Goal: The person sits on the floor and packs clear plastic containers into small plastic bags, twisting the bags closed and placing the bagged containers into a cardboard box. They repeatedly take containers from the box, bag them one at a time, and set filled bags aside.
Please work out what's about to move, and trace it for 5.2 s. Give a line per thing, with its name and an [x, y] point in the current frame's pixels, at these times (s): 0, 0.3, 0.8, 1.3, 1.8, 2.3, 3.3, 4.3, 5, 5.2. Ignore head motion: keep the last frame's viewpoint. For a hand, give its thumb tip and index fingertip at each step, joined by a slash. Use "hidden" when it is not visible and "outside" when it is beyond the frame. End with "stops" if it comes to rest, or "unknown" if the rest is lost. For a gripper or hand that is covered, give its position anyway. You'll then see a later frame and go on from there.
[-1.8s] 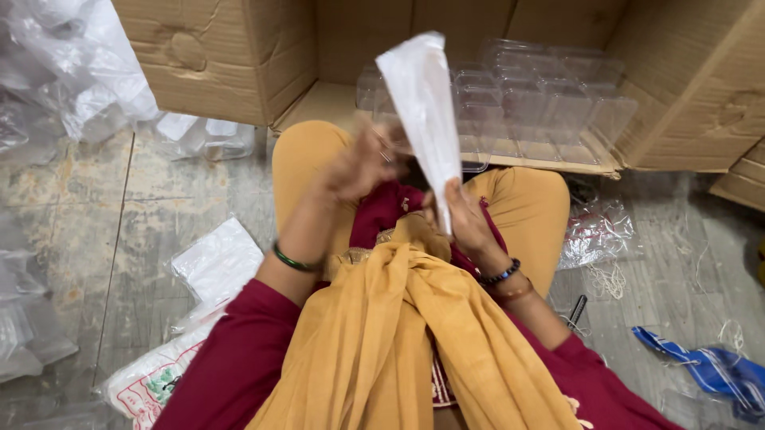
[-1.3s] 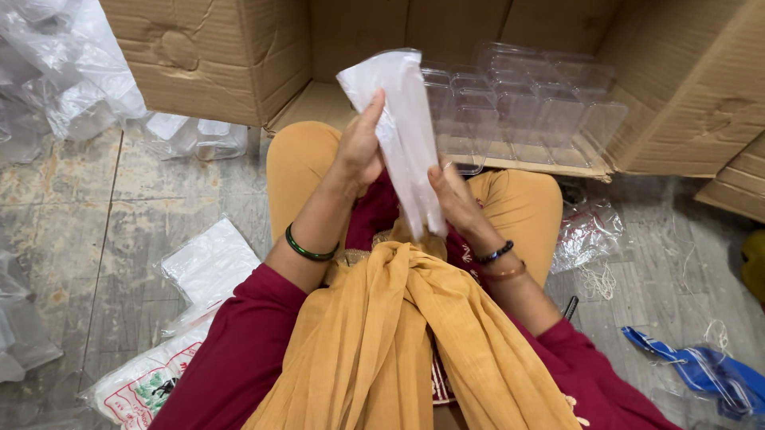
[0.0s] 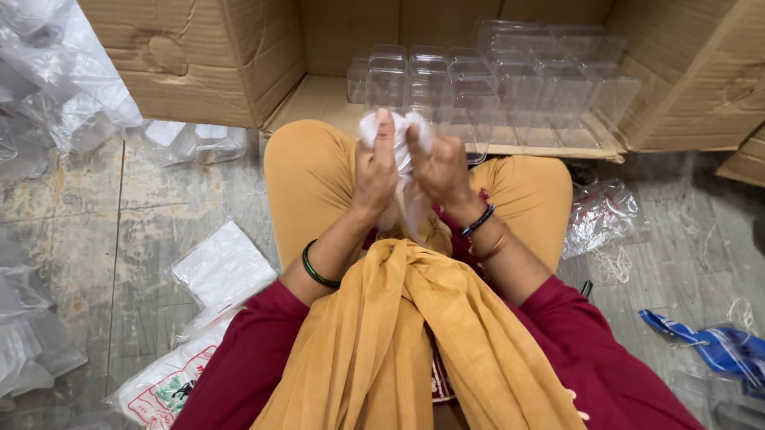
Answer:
bunch of thin white plastic bags: [400, 161] [407, 169] [411, 177] [413, 183] [405, 173] [407, 173] [412, 193] [233, 265] [361, 142] [370, 151]
clear plastic container stack: hidden hidden hidden hidden hidden [468, 120] [457, 140] [216, 193] [215, 155] [215, 155]
thin translucent plastic bag: hidden hidden hidden hidden hidden [427, 177] [451, 165] [216, 204] [215, 164] [215, 164]
left hand: [383, 117]/[405, 134] [409, 133]/[408, 126] [416, 147]/[411, 137] [426, 159]/[415, 145] [424, 147]/[417, 144] [427, 151]/[423, 149] [430, 109]/[437, 115] [191, 181]/[199, 193] [364, 111]/[364, 92] [379, 126]/[375, 124]
right hand: [400, 151]/[406, 158] [431, 145]/[426, 140] [442, 144]/[442, 144] [450, 148]/[450, 153] [437, 159]/[436, 155] [456, 144]/[454, 148] [485, 130]/[471, 129] [511, 123]/[510, 129] [395, 123]/[394, 117] [413, 128]/[412, 125]

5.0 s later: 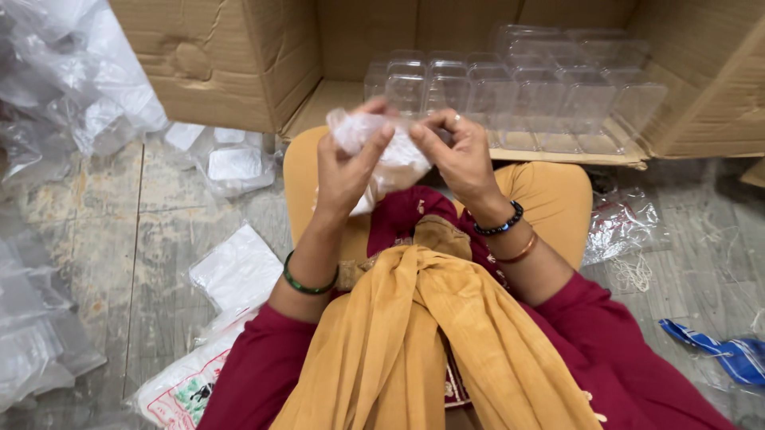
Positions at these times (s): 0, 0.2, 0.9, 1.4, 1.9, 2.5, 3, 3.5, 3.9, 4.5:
bunch of thin white plastic bags: [377, 155] [385, 164] [330, 221] [379, 162] [315, 247] [253, 272] [272, 183] [338, 201] [347, 234] [395, 174]
clear plastic container stack: [404, 96] [404, 96] [404, 96] [404, 96] [341, 179] [232, 194] [217, 168] [199, 138] stops
thin translucent plastic bag: hidden hidden [388, 201] [403, 107] [339, 187] [242, 195] [222, 173] [194, 143] stops
thin translucent plastic bag: hidden hidden hidden hidden hidden hidden hidden [367, 192] [404, 203] [433, 122]
left hand: [381, 126]/[381, 106] [395, 140]/[391, 138] [344, 168]/[352, 168] [388, 64]/[394, 68] [309, 157]/[318, 164] [195, 189]/[217, 189] [232, 139]/[239, 126] [346, 151]/[348, 167] [362, 167]/[368, 178] [422, 91]/[424, 95]
right hand: [410, 137]/[409, 130] [429, 141]/[427, 138] [439, 158]/[436, 160] [428, 73]/[429, 78] [367, 161]/[370, 159] [339, 169]/[340, 152] [336, 162]/[335, 139] [378, 148]/[381, 158] [432, 162]/[430, 167] [475, 92]/[469, 102]

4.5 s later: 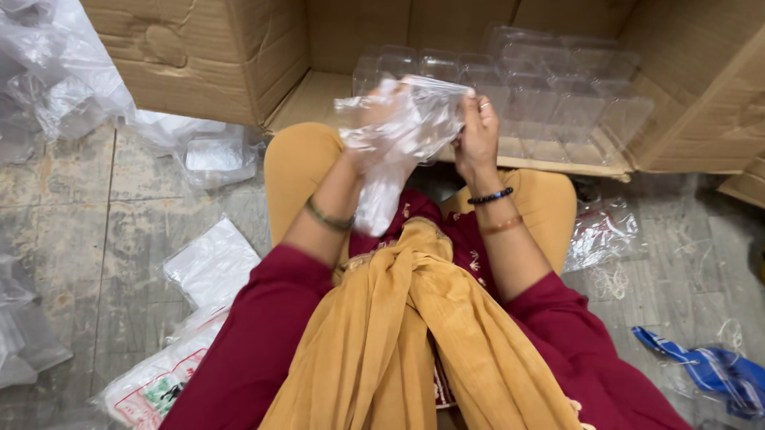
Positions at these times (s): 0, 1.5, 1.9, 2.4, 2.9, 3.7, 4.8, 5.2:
bunch of thin white plastic bags: [380, 173] [254, 171] [333, 172] [378, 194] [417, 162] [384, 219] [301, 169] [364, 187]
clear plastic container stack: [433, 113] [199, 141] stops
clear plastic container stack: hidden hidden hidden [485, 116] [473, 117] [451, 180] [228, 183] [228, 183]
thin translucent plastic bag: [421, 122] [201, 148] stops
thin translucent plastic bag: hidden hidden hidden [410, 177] [466, 117] [450, 196] [225, 190] [225, 190]
left hand: [411, 90]/[413, 94] [217, 125]/[230, 124] [344, 134]/[336, 133] [399, 135]/[401, 148] [451, 81]/[452, 76] [413, 145]/[428, 153] [277, 124]/[288, 109] [385, 137]/[381, 151]
right hand: [464, 94]/[457, 104] [332, 154]/[332, 135] [371, 141]/[371, 136] [443, 124]/[434, 144] [501, 91]/[507, 87] [456, 108]/[465, 127] [349, 149]/[345, 126] [417, 136]/[416, 140]

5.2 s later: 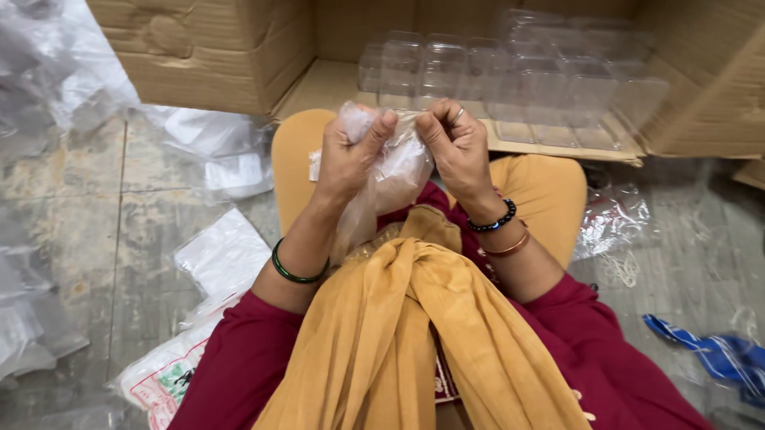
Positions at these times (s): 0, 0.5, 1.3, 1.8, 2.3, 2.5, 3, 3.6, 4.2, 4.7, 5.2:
bunch of thin white plastic bags: [371, 173] [403, 195] [423, 198] [431, 164] [458, 174] [446, 173] [243, 215] [246, 178] [402, 144] [409, 190] [439, 154]
clear plastic container stack: hidden [524, 103] [524, 103] [524, 103] [516, 117] [487, 118] [237, 150] [227, 173] [215, 198] stops
clear plastic container stack: hidden hidden hidden hidden hidden hidden [558, 110] [474, 101] [487, 92] [487, 92] [479, 93]
thin translucent plastic bag: [400, 161] [448, 174] [474, 174] [504, 142] [509, 142] [484, 136] [223, 147] [217, 172] [210, 200] stops
thin translucent plastic bag: hidden hidden hidden hidden hidden hidden hidden hidden hidden [452, 155] [475, 101]
left hand: [391, 121]/[387, 136] [454, 136]/[449, 156] [465, 123]/[460, 149] [482, 89]/[488, 87] [487, 89]/[496, 100] [470, 97]/[484, 108] [227, 164]/[235, 169] [230, 124]/[237, 132] [420, 103]/[410, 105] [429, 124]/[434, 137] [464, 53]/[459, 67]
right hand: [423, 119]/[423, 124] [476, 139]/[472, 147] [515, 136]/[506, 147] [545, 97]/[548, 90] [541, 108]/[519, 112] [522, 108]/[514, 115] [519, 93]/[559, 73] [450, 95]/[491, 58] [449, 102]/[448, 106] [488, 108]/[482, 130] [504, 66]/[501, 86]

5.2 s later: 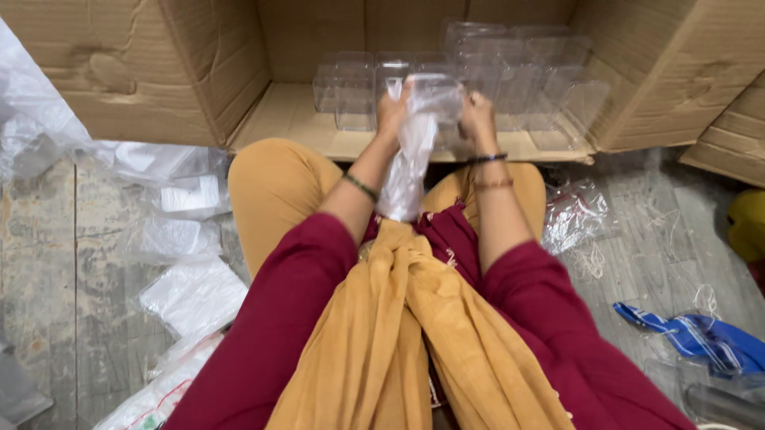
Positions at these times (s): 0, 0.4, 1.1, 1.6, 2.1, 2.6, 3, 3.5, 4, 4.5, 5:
bunch of thin white plastic bags: [404, 167] [366, 186] [172, 285] [211, 210] [354, 164] [364, 177] [375, 127] [385, 90] [336, 163] [214, 285] [246, 171]
clear plastic container stack: [436, 105] [398, 129] [114, 207] [137, 175] [157, 147] stops
clear plastic container stack: hidden hidden hidden hidden hidden hidden [435, 39] [437, 45] [362, 117] [194, 211] [195, 148]
clear plastic container stack: [581, 112] [581, 112] [561, 99] [424, 114] hidden hidden hidden hidden hidden hidden hidden
thin translucent plastic bag: [433, 113] [362, 151] [102, 212] [133, 182] [160, 155] stops
thin translucent plastic bag: hidden hidden hidden hidden hidden [395, 152] [413, 99] [440, 53] [357, 129] [203, 221] [195, 155]
left hand: [417, 67]/[414, 81] [394, 125]/[403, 124] [133, 219]/[139, 226] [190, 168]/[190, 152] [369, 117]/[364, 109] [391, 114]/[390, 131] [415, 42]/[417, 68] [414, 14]/[417, 10] [339, 100]/[356, 95] [153, 213]/[181, 211] [197, 125]/[216, 113]
right hand: [457, 77]/[456, 96] [439, 113]/[432, 109] [553, 117]/[606, 71] [400, 119]/[436, 74] [388, 123]/[388, 121] [424, 110]/[419, 121] [457, 41]/[448, 60] outside/[472, 7] [399, 86]/[395, 89] [337, 151]/[344, 158] [312, 131]/[315, 125]

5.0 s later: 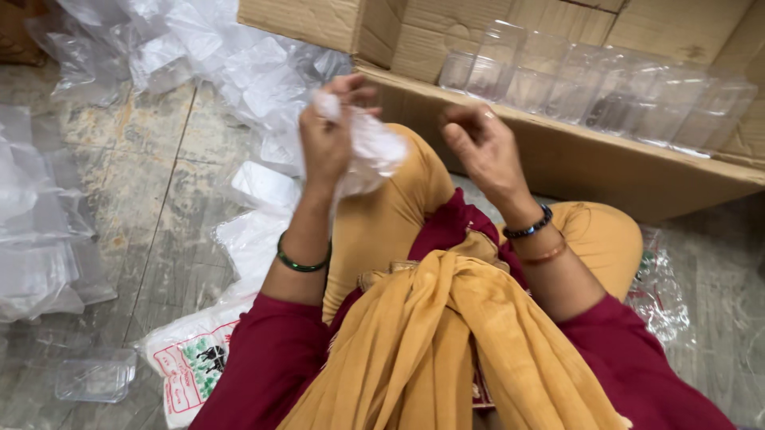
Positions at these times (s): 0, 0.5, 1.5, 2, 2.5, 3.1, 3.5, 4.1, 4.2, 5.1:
bunch of thin white plastic bags: [362, 146] [433, 152] [435, 137] [435, 91] [377, 178] [284, 238] [292, 115] [454, 122] [459, 128] [454, 145]
clear plastic container stack: [496, 60] [496, 60] [496, 60] [488, 59] [415, 100] [310, 155] [308, 134] [303, 89] stops
thin translucent plastic bag: hidden hidden [471, 132] [490, 57] [424, 125] [314, 163] [311, 142] [305, 99] stops
left hand: [339, 91]/[354, 84] [454, 104]/[443, 115] [481, 71]/[470, 96] [484, 14]/[486, 18] [384, 67]/[391, 73] [272, 145]/[279, 143] [296, 98]/[275, 75] [472, 71]/[465, 69] [475, 77]/[473, 77] [500, 93]/[486, 114]
right hand: [446, 128]/[448, 123] [478, 119]/[475, 127] [523, 70]/[513, 83] [518, 18]/[520, 20] [442, 111]/[441, 101] [341, 119]/[346, 112] [405, 99]/[409, 92] [502, 76]/[493, 85] [509, 80]/[498, 89] [554, 97]/[545, 102]

